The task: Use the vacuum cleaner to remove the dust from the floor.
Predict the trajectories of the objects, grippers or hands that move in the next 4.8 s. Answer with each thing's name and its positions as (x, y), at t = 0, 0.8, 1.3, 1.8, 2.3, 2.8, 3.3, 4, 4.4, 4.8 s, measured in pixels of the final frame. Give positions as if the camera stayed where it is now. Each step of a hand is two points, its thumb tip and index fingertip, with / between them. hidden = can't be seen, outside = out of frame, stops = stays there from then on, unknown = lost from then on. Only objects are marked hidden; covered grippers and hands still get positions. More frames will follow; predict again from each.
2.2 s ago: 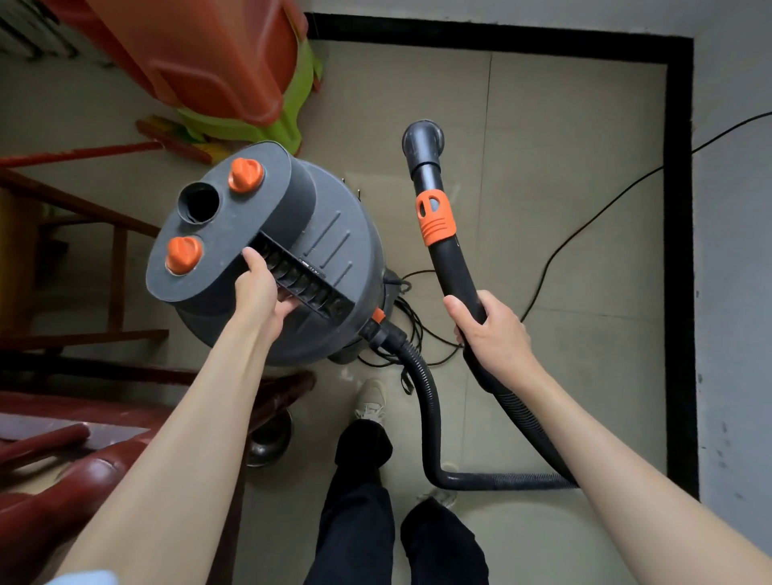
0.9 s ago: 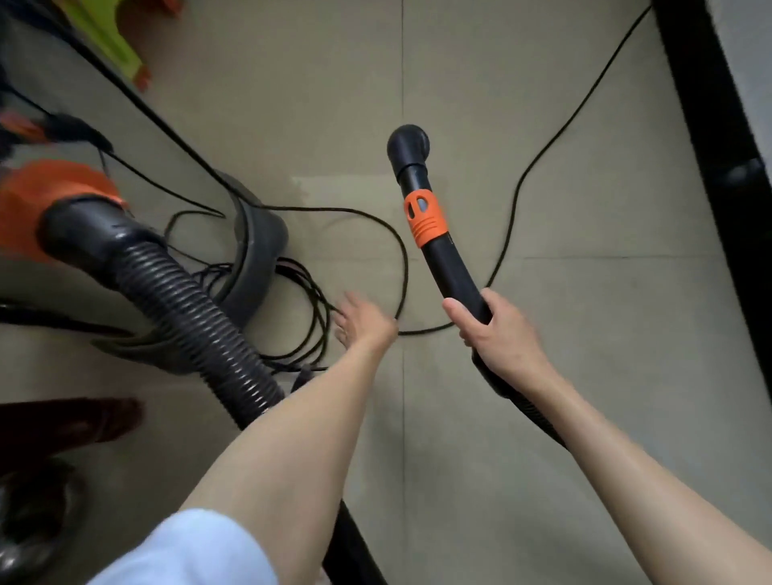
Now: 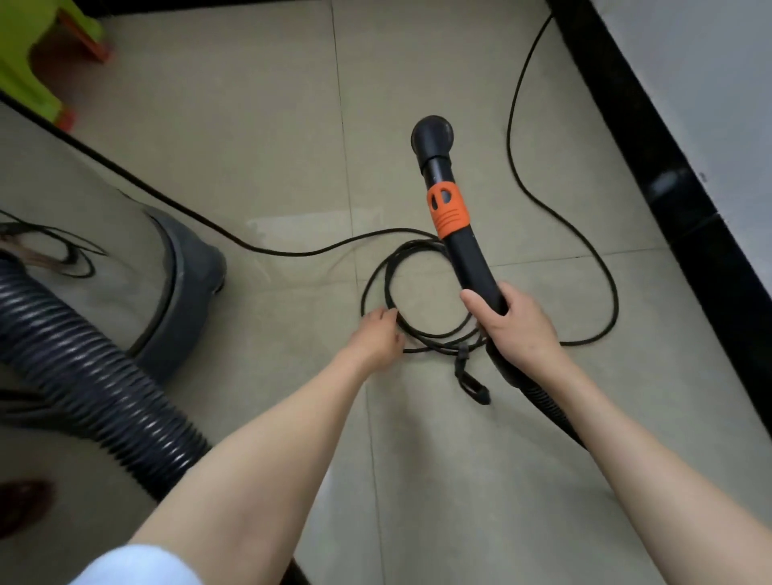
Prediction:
gray canister vacuum cleaner: (84, 259) hidden hidden hidden hidden hidden hidden (244, 373) stops
black coiled power cord: (425, 296) (440, 324) stops

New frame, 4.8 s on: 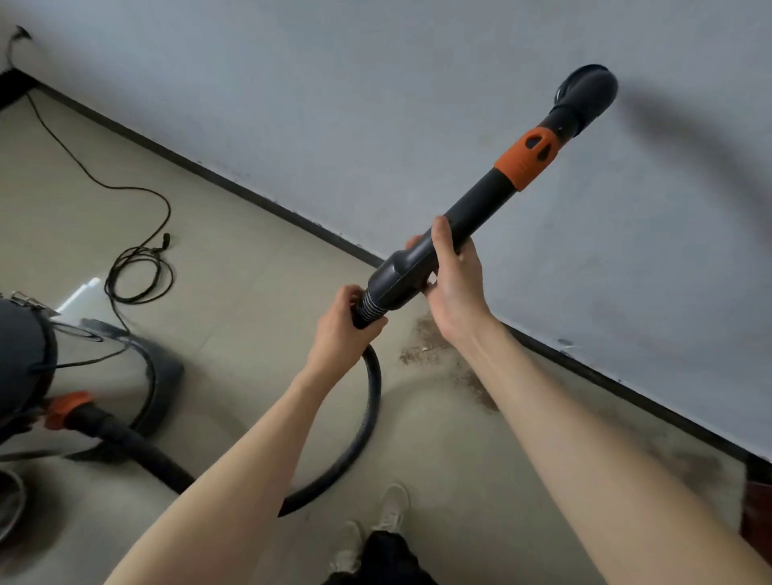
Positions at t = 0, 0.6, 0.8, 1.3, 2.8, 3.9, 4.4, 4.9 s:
black and orange vacuum wand with hose: (480, 203) (656, 283) (707, 313) (609, 351) (375, 395) (351, 420) (364, 417) (370, 400)
left hand: (384, 320)/(366, 295) (523, 371)/(511, 344) (568, 402)/(554, 383) (506, 442)/(501, 414) (380, 402)/(376, 406) (351, 419)/(351, 433) (367, 417)/(367, 430) (372, 401)/(374, 411)
right hand: (430, 220)/(427, 227) (592, 296)/(604, 300) (706, 314)/(690, 320) (651, 319)/(632, 321) (368, 386)/(375, 382) (345, 409)/(351, 416) (360, 403)/(362, 411) (366, 385)/(369, 395)

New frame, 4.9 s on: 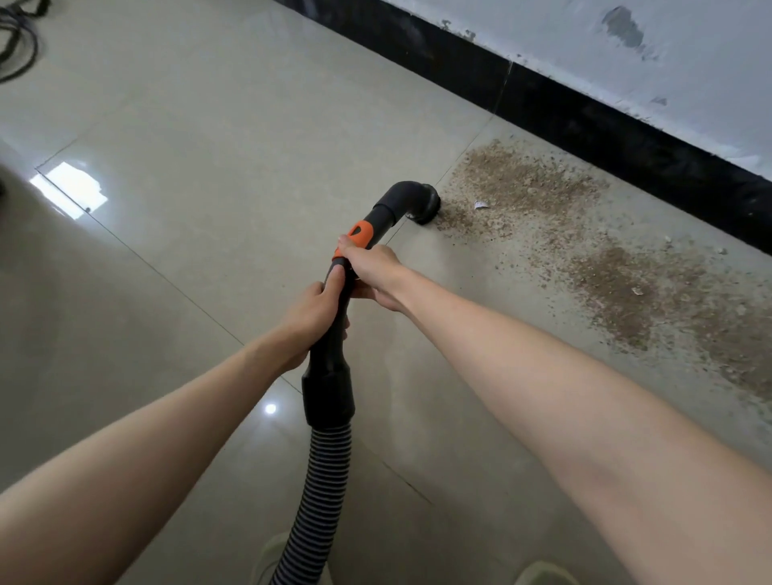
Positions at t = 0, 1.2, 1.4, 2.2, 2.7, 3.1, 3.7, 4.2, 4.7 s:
black and orange vacuum wand with hose: (343, 270) (384, 233) (384, 226) (445, 185) (487, 211) (522, 224) (522, 211) (522, 201) (464, 175)
left hand: (341, 264)/(349, 298) (381, 229)/(391, 270) (382, 219)/(394, 260) (443, 169)/(460, 209) (490, 190)/(506, 231) (526, 217)/(539, 250) (511, 202)/(524, 234) (530, 166)/(530, 204) (465, 135)/(470, 179)
right hand: (338, 236)/(341, 260) (407, 185)/(382, 216) (407, 176)/(382, 207) (466, 131)/(448, 165) (514, 153)/(488, 186) (548, 168)/(519, 203) (501, 267)/(490, 282) (496, 246)/(490, 265) (449, 230)/(457, 254)

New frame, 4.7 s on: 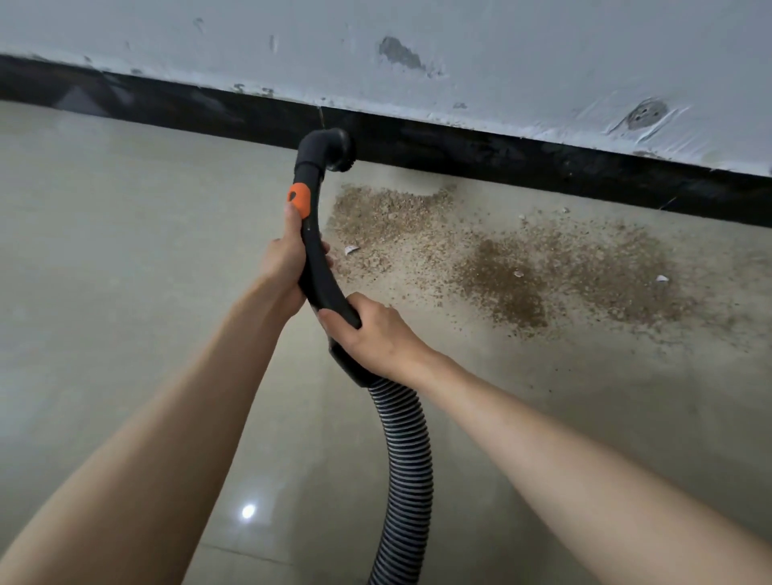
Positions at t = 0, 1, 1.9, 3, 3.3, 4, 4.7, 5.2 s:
black and orange vacuum wand with hose: (311, 241) (343, 243) (518, 264) (299, 305) (339, 295) (415, 281) (519, 294) (451, 267)
left hand: (297, 200)/(322, 239) (325, 207)/(346, 242) (511, 226)/(502, 266) (278, 264)/(305, 299) (320, 257)/(344, 292) (403, 242)/(411, 277) (515, 252)/(513, 292) (447, 221)/(445, 265)
right hand: (317, 307)/(338, 324) (344, 297)/(358, 320) (520, 319)/(520, 347) (313, 364)/(345, 388) (351, 357)/(380, 382) (420, 338)/(443, 367) (514, 348)/(523, 379) (447, 318)/(466, 352)

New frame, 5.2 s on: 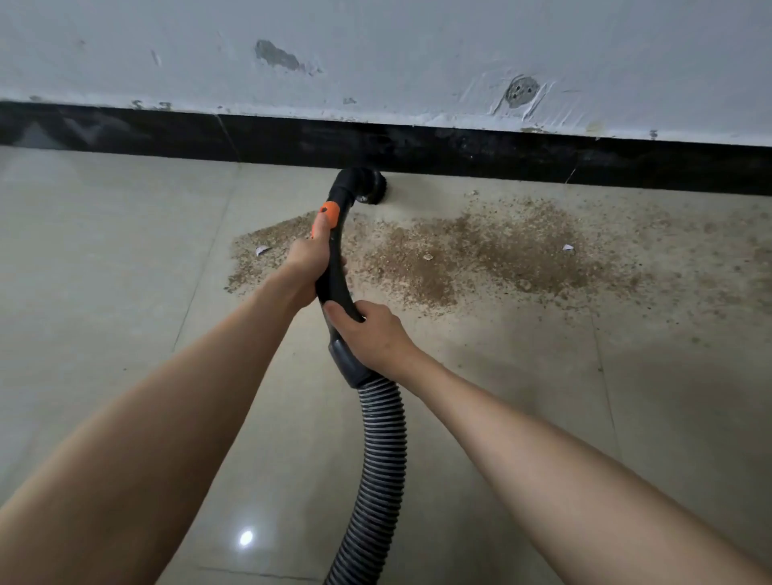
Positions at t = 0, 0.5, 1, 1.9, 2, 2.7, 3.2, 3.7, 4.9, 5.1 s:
black and orange vacuum wand with hose: (333, 251) (185, 295) (201, 327) (283, 294) (294, 289) (403, 296) (402, 284) (228, 293) (190, 374) (191, 346)
left hand: (330, 208)/(341, 252) (171, 251)/(204, 287) (184, 285)/(217, 313) (280, 244)/(295, 285) (291, 240)/(305, 281) (402, 247)/(408, 291) (402, 239)/(408, 283) (217, 241)/(243, 275) (178, 316)/(217, 348) (179, 294)/(211, 321)
right hand: (324, 299)/(346, 330) (193, 342)/(224, 366) (208, 381)/(242, 408) (278, 347)/(303, 379) (287, 342)/(313, 375) (392, 346)/(407, 382) (388, 335)/(406, 370) (224, 336)/(255, 367) (206, 426)/(252, 459) (202, 398)/(239, 434)

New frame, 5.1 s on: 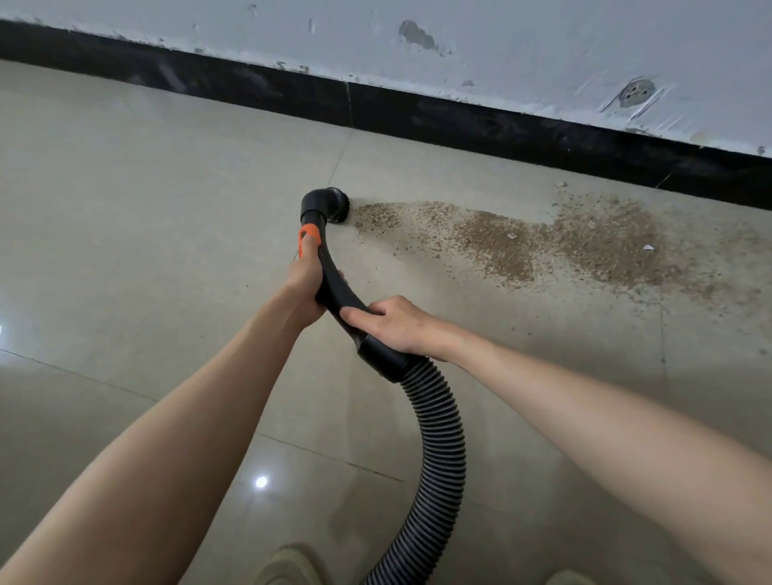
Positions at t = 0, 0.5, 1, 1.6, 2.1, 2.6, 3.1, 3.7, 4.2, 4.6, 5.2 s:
black and orange vacuum wand with hose: (327, 268) (344, 310) (365, 356) (327, 354) (252, 388) (350, 329) (342, 288) (377, 269) (457, 266) (523, 278) (511, 254)
left hand: (318, 226)/(331, 255) (338, 268)/(351, 291) (353, 313)/(365, 337) (311, 316)/(323, 327) (216, 355)/(229, 375) (344, 287)/(355, 310) (332, 247)/(348, 275) (368, 230)/(380, 263) (451, 225)/(455, 259) (519, 236)/(521, 274) (505, 215)/(505, 251)
right hand: (339, 307)/(365, 338) (368, 355)/(398, 386) (400, 409)/(424, 443) (350, 391)/(389, 412) (278, 403)/(318, 422) (365, 366)/(406, 389) (348, 328)/(376, 357) (377, 314)/(398, 349) (453, 307)/(464, 346) (515, 322)/(519, 361) (505, 292)/(517, 333)

